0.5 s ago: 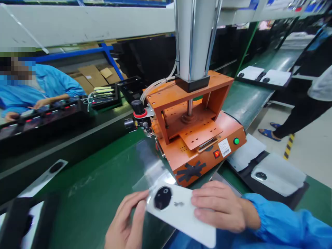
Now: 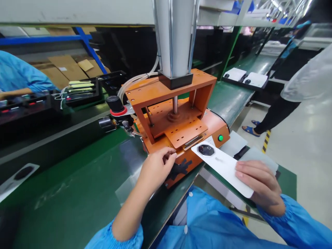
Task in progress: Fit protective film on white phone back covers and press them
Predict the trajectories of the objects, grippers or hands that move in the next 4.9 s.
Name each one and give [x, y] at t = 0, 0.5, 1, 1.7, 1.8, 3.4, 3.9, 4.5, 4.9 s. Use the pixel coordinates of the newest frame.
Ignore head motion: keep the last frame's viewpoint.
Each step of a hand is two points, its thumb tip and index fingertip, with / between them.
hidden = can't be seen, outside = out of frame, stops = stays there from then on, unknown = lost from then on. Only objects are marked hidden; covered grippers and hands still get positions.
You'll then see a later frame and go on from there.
white phone back cover: [222, 166] [219, 160] [220, 159] [220, 156] [218, 153] [186, 133] stops
white phone back cover: hidden hidden hidden hidden hidden [195, 197] [195, 194] [203, 181] [199, 180]
left hand: [175, 155]/[177, 156] [175, 152]/[176, 157] [176, 152]/[175, 157] [182, 147]/[178, 151] [185, 140]/[181, 140] [185, 215]/[188, 228] [184, 216]/[188, 222] [188, 200]/[190, 204] [182, 197]/[182, 200]
right hand: [241, 179]/[233, 173] [238, 177]/[228, 172] [241, 174]/[231, 170] [241, 170]/[232, 166] [236, 166]/[228, 162] [190, 132]/[184, 134] [187, 142]/[184, 136] [226, 152]/[223, 141] [228, 148]/[220, 140]

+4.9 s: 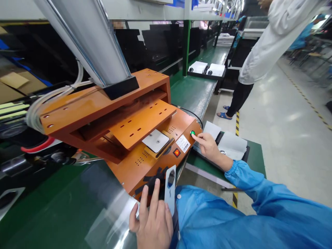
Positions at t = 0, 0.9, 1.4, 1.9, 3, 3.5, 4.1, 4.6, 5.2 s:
white phone back cover: [170, 190] [225, 155] stops
white phone back cover: [7, 202] [7, 202] [7, 202] [7, 202] [33, 181] [40, 177] [24, 197] outside outside
clear protective film: hidden hidden hidden [81, 240] hidden hidden outside outside outside
left hand: [165, 207]/[166, 211] [192, 239]/[195, 231] [94, 228]/[87, 221] [88, 236]/[89, 232] [23, 197]/[9, 200] [33, 185]/[21, 187] [1, 219]/[8, 206] outside outside
right hand: [201, 141]/[192, 135] [227, 152]/[228, 151] outside [83, 239]/[85, 238] [141, 245]/outside unknown

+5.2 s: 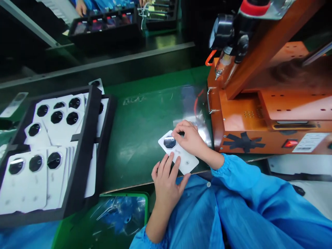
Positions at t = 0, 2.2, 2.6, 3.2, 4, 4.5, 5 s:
white phone back cover: hidden hidden hidden hidden hidden [321, 110] [320, 204]
white phone back cover: [178, 153] [213, 168] [331, 205] [327, 174] [318, 170] outside [300, 116]
right hand: [174, 133]/[173, 137] [237, 192]/[222, 181] outside outside outside outside [322, 125]/[313, 113]

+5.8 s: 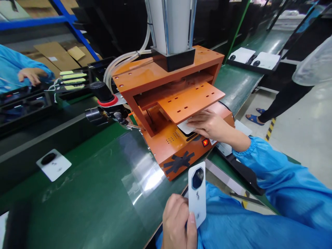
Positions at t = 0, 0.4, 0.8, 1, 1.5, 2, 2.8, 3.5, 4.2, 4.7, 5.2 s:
white phone back cover: [197, 195] [198, 177] [193, 173] [194, 177] [253, 159] [244, 162] stops
white phone back cover: [54, 165] [54, 165] [54, 165] [54, 165] [54, 165] [54, 165] [54, 165] [54, 165] [59, 166] [63, 167] [115, 233]
clear protective film: hidden hidden hidden hidden hidden hidden [121, 182] [133, 215] [147, 213] [147, 216] [124, 199]
left hand: [189, 214]/[195, 220] [186, 192]/[188, 195] [183, 186]/[184, 189] [184, 194]/[187, 197] [206, 208]/[210, 199] [155, 213]/[152, 198] [121, 183]/[119, 177] [126, 189]/[119, 172] unknown
right hand: [193, 129]/[187, 126] [202, 145]/[200, 130] [232, 137]/[226, 127] [232, 147]/[229, 138] [255, 158]/[253, 159] [237, 162]/[235, 157] [122, 179]/[120, 178] [142, 206]/[136, 208] [158, 207]/[153, 212] [158, 211]/[154, 212] [123, 192]/[124, 197]

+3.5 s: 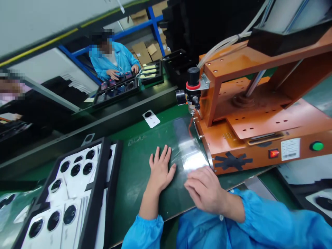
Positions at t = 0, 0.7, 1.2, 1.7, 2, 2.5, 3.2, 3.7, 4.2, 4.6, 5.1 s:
white phone back cover: [151, 118] [151, 125] [151, 130] [180, 188] [179, 186] [178, 184] [180, 183] [178, 186] [223, 192] [319, 205] outside
clear protective film: [182, 185] [190, 191] [191, 193] [174, 170] [173, 172] [172, 172] [172, 172] hidden hidden hidden hidden
right hand: [189, 183]/[185, 182] [200, 192]/[196, 193] [200, 195]/[197, 193] [175, 165]/[174, 168] [176, 164]/[176, 167] [174, 166]/[175, 169] [174, 167]/[174, 165] [198, 207]/[183, 195] [244, 209]/[233, 200] outside outside

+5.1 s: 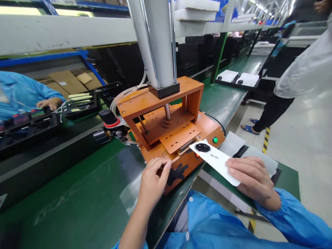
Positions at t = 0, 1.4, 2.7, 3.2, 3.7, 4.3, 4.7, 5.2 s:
white phone back cover: hidden hidden [188, 197] [194, 186] [202, 192] [248, 175] [242, 174] [227, 173]
white phone back cover: [215, 160] [219, 161] [180, 139] [181, 142] [181, 142] hidden hidden hidden
left hand: [170, 164]/[172, 166] [177, 154]/[174, 160] [181, 220]/[187, 223] [178, 203]/[182, 201] [180, 207]/[184, 206] [203, 235]/[209, 228] [114, 178]/[112, 175] [123, 193]/[123, 192]
right hand: [235, 176]/[229, 174] [240, 173]/[233, 176] [184, 142]/[179, 140] [222, 145]/[215, 137] [221, 169]/[218, 157] [251, 174]/[253, 175] [229, 175]/[226, 171] [162, 212]/[155, 212]

